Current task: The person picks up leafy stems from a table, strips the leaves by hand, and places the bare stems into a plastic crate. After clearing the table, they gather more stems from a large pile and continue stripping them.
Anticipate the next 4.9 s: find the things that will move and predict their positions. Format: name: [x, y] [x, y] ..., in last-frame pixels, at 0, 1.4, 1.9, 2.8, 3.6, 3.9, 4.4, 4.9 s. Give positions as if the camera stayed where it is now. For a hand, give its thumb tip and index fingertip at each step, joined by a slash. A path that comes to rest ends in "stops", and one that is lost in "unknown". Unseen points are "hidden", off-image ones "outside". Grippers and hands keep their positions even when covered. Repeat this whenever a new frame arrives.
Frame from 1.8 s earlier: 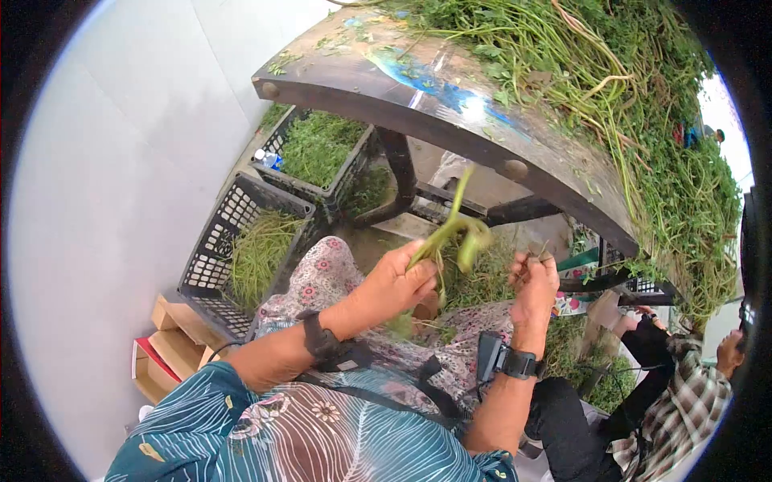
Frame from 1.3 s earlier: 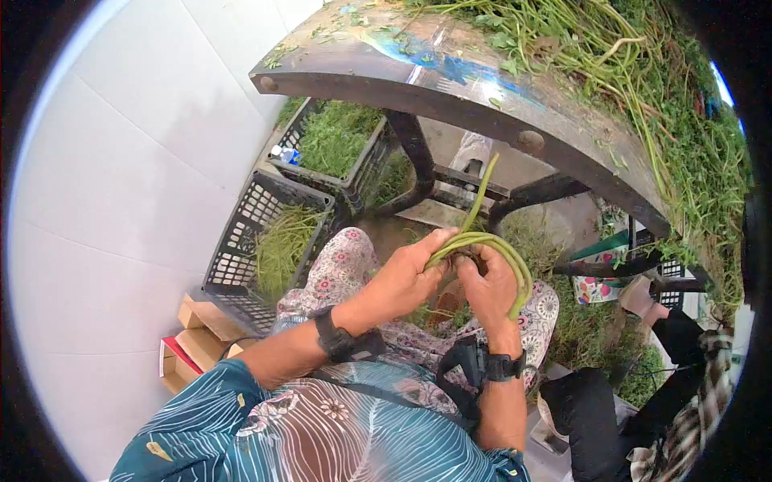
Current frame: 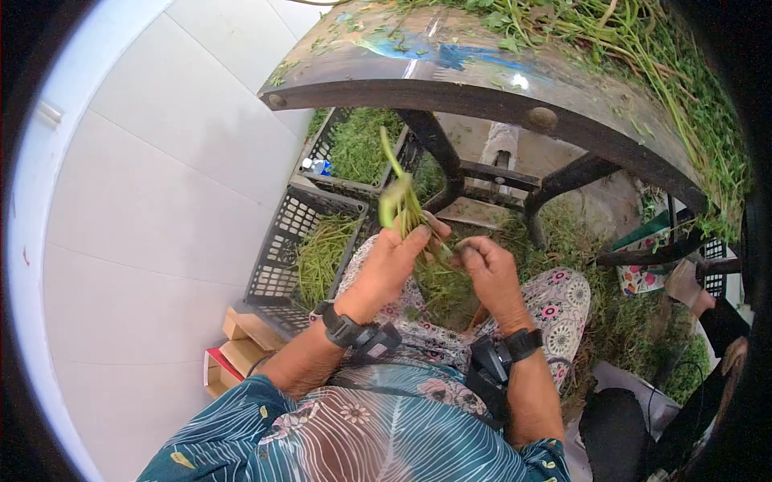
bunch of green stems: [408, 214] [394, 223] [400, 229] [394, 231] [385, 230] [407, 239] [363, 219] [383, 230]
left hand: [427, 228]/[436, 222] [417, 230]/[421, 231] [423, 237]/[427, 239] [414, 240]/[419, 235] [415, 237]/[419, 239] [441, 250]/[444, 255] [387, 208]/[394, 217] [411, 231]/[417, 234]
right hand: [466, 254]/[462, 247] [511, 238]/[515, 215] [453, 274]/[462, 233] [456, 275]/[451, 267] [467, 267]/[460, 265] [487, 250]/[481, 247] [528, 234]/[521, 227] [440, 271]/[442, 257]

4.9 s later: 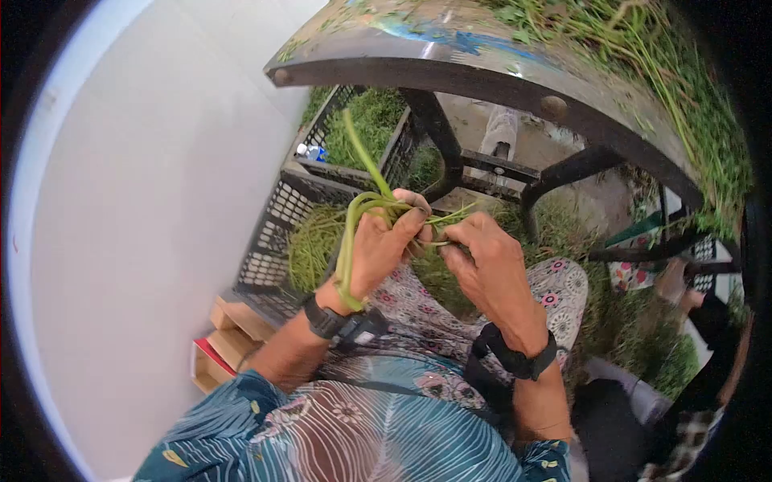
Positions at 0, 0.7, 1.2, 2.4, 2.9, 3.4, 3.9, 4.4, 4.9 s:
bunch of green stems: [392, 207] [366, 200] [333, 189] [320, 181] [308, 181] [311, 180] [282, 176] [281, 183] [302, 188]
left hand: [422, 209]/[426, 213] [383, 184]/[391, 195] [348, 175]/[364, 187] [327, 166]/[345, 175] [314, 163]/[331, 174] [316, 161]/[332, 173] [286, 161]/[314, 174] [274, 170]/[308, 188] [286, 174]/[320, 197]
right hand: [449, 252]/[451, 237] [493, 223]/[484, 226] [444, 250]/[443, 229] [545, 220]/[542, 211] [444, 261]/[442, 248] [480, 243]/[472, 244] [563, 222]/[561, 211] [451, 247]/[454, 226] [480, 244]/[476, 234]

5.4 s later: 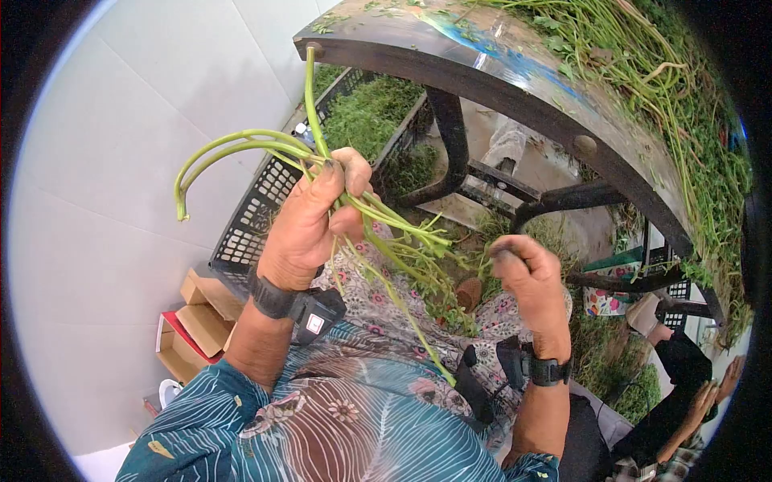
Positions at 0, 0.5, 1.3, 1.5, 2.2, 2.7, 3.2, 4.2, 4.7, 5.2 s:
bunch of green stems: [332, 172] [331, 183] [341, 188] [335, 184] [317, 171] [297, 186] [270, 222] [337, 192] [326, 181] [328, 184]
handful of green leaves: hidden hidden hidden hidden hidden [564, 272] hidden hidden [514, 266] hidden
left hand: [325, 155]/[350, 189] [315, 158]/[346, 193] [324, 151]/[344, 180] [319, 151]/[336, 175] [291, 138]/[315, 153] [254, 144]/[283, 180] [195, 199]/[255, 239] [309, 144]/[328, 179] [293, 138]/[318, 162] [301, 138]/[328, 155]
right hand: [504, 259]/[492, 250] [456, 286]/[448, 275] [453, 294]/[447, 276] [457, 296]/[451, 284] [478, 305]/[468, 291] [577, 252]/[573, 247] [504, 251]/[497, 238] [437, 262]/[433, 252] [511, 232]/[500, 231] [458, 267]/[456, 253]

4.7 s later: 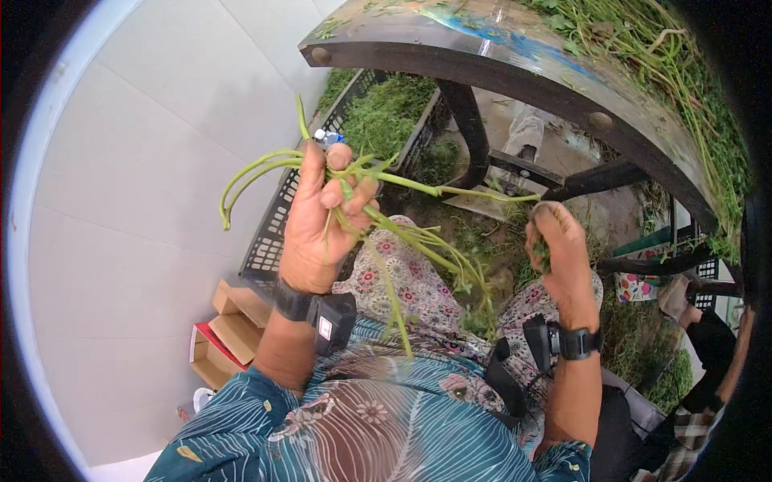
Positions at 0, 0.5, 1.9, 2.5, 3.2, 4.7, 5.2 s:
bunch of green stems: [344, 181] [347, 184] [365, 187] [370, 195] [339, 181] [335, 183] [363, 251]
handful of green leaves: [542, 253] hidden hidden hidden [524, 270] [574, 242] [580, 240]
left hand: [308, 142]/[333, 163] [316, 141]/[344, 156] [326, 155]/[347, 171] [339, 156]/[358, 175] [300, 151]/[318, 168] [301, 145]/[325, 153] [354, 225]/[368, 233]
right hand: [535, 218]/[524, 219] [484, 257]/[482, 244] [495, 229]/[492, 219] [497, 241]/[488, 240] [518, 246]/[509, 252] [580, 220]/[574, 215] [586, 219]/[575, 215]

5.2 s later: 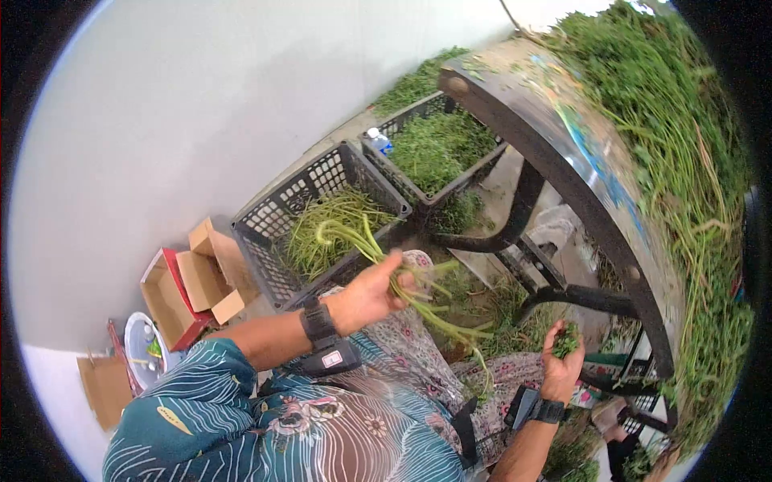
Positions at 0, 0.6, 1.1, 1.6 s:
bunch of green stems: [396, 277] [384, 283] [380, 278] [491, 265]
handful of green leaves: [564, 342] [524, 306] hidden hidden
left hand: [398, 250]/[408, 264] [388, 263]/[396, 271] [389, 259]/[397, 270] [487, 293]/[489, 285]
right hand: [576, 328]/[570, 322] [527, 293]/[521, 289] [496, 214]/[479, 210] [484, 257]/[480, 244]

